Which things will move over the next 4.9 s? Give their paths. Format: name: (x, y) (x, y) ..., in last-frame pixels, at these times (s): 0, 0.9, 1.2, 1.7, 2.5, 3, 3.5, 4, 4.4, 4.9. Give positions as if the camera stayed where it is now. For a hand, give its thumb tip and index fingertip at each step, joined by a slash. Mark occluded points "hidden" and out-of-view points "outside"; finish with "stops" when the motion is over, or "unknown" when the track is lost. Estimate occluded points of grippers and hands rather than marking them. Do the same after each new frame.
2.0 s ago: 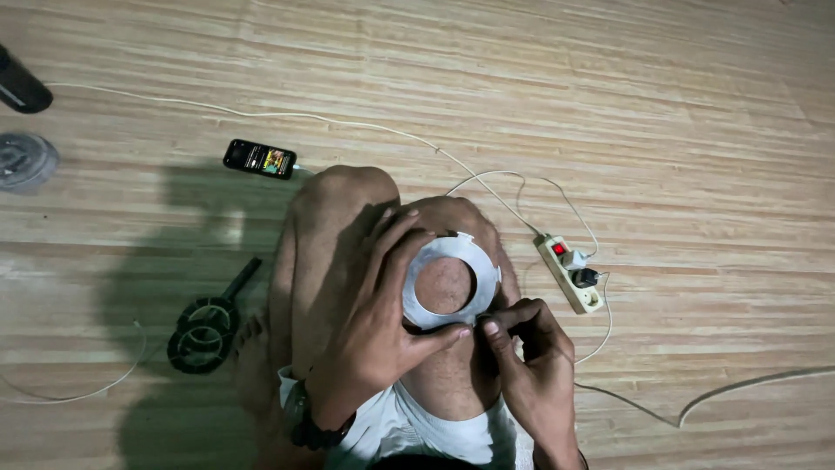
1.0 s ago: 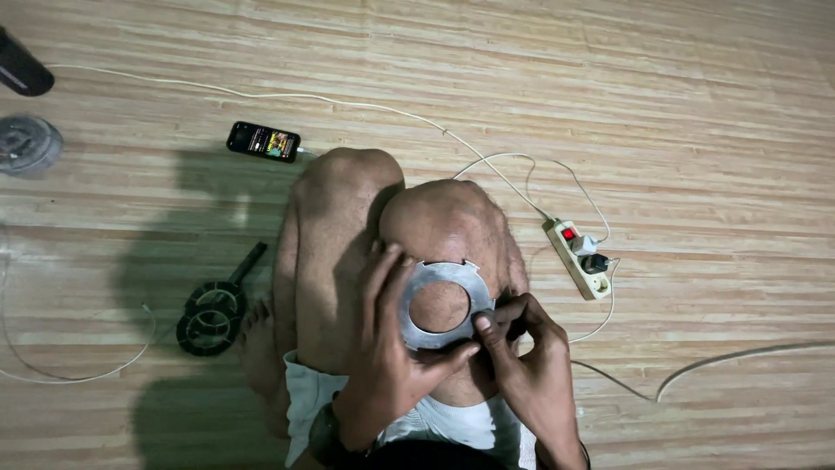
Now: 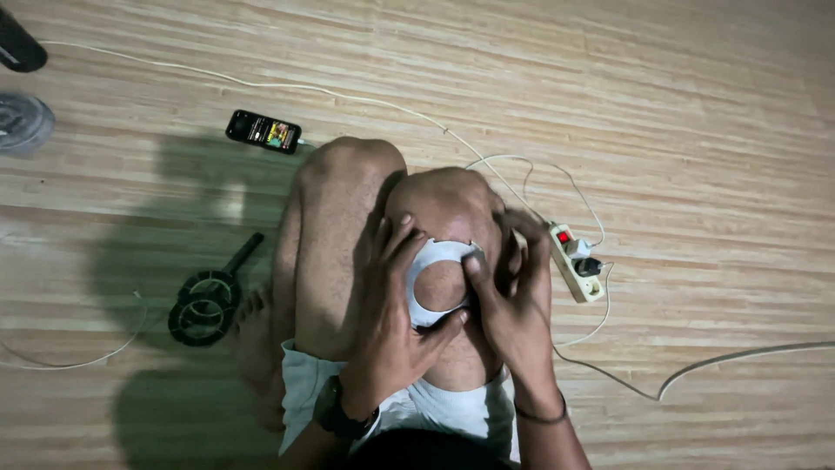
small dark piece of sandpaper: (472, 257) (476, 240) hidden hidden (472, 260) (469, 257) (458, 243) (449, 246) hidden hidden
left hand: (470, 310)/(420, 234) (468, 314)/(436, 229) (467, 311)/(431, 226) (460, 313)/(435, 222) (454, 317)/(436, 219) (454, 318)/(418, 212) (449, 319)/(406, 214) (446, 318)/(408, 214) (454, 313)/(402, 214) (451, 308)/(398, 211)
right hand: (469, 263)/(502, 222) (475, 249)/(510, 200) (481, 268)/(517, 220) (476, 270)/(515, 217) (471, 263)/(505, 210) (467, 262)/(497, 203) (452, 256)/(490, 174) (443, 259)/(474, 165) (456, 254)/(482, 163) (429, 235)/(459, 154)

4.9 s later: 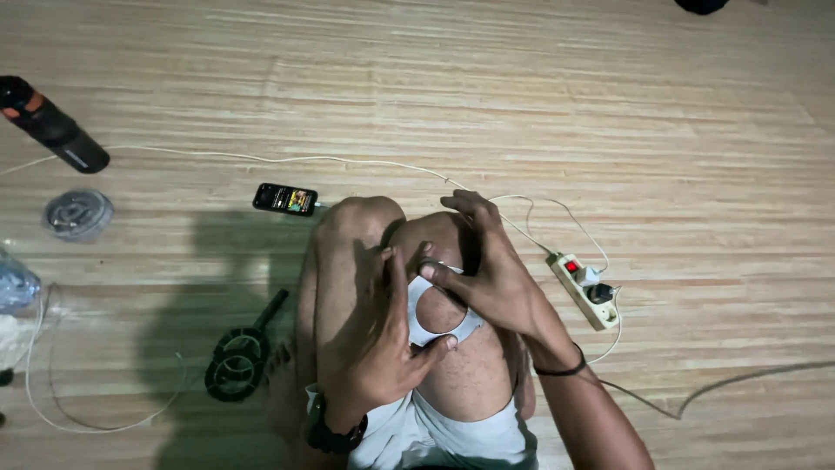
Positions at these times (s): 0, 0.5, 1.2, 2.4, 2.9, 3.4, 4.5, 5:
left hand: (453, 339)/(397, 255) (454, 343)/(403, 251) (455, 334)/(412, 247) (457, 338)/(406, 251) (468, 352)/(418, 252) (466, 346)/(425, 253) stops
right hand: (426, 274)/(446, 201) (443, 274)/(472, 209) (459, 275)/(489, 224) (471, 300)/(498, 254) (469, 289)/(503, 242) (464, 276)/(500, 227) (479, 312)/(512, 261) (478, 294)/(513, 246)

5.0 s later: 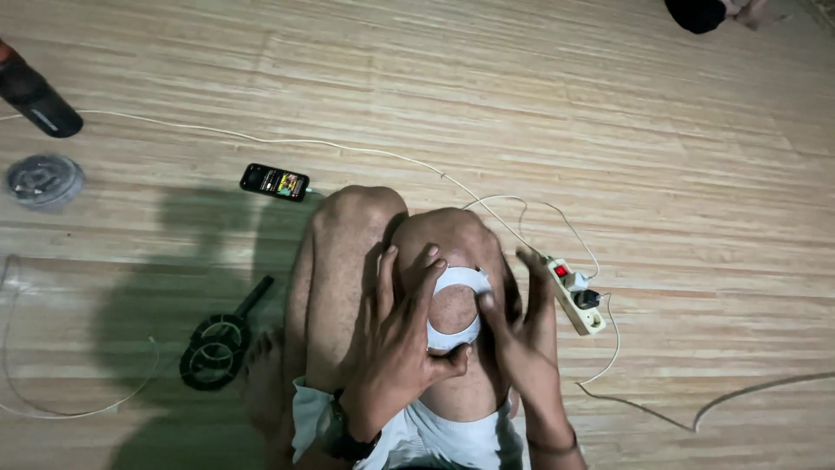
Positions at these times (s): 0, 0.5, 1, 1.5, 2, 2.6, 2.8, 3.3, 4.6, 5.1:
small dark piece of sandpaper: hidden hidden hidden (479, 285) (480, 293) (476, 260) hidden hidden (485, 258) (481, 263)
right hand: (484, 299)/(520, 253) (488, 301)/(516, 259) (480, 295)/(511, 248) (476, 292)/(508, 247) (481, 299)/(510, 253) (479, 270)/(510, 230) (484, 295)/(509, 253) (484, 307)/(512, 264) (487, 266)/(518, 229) (485, 273)/(520, 232)

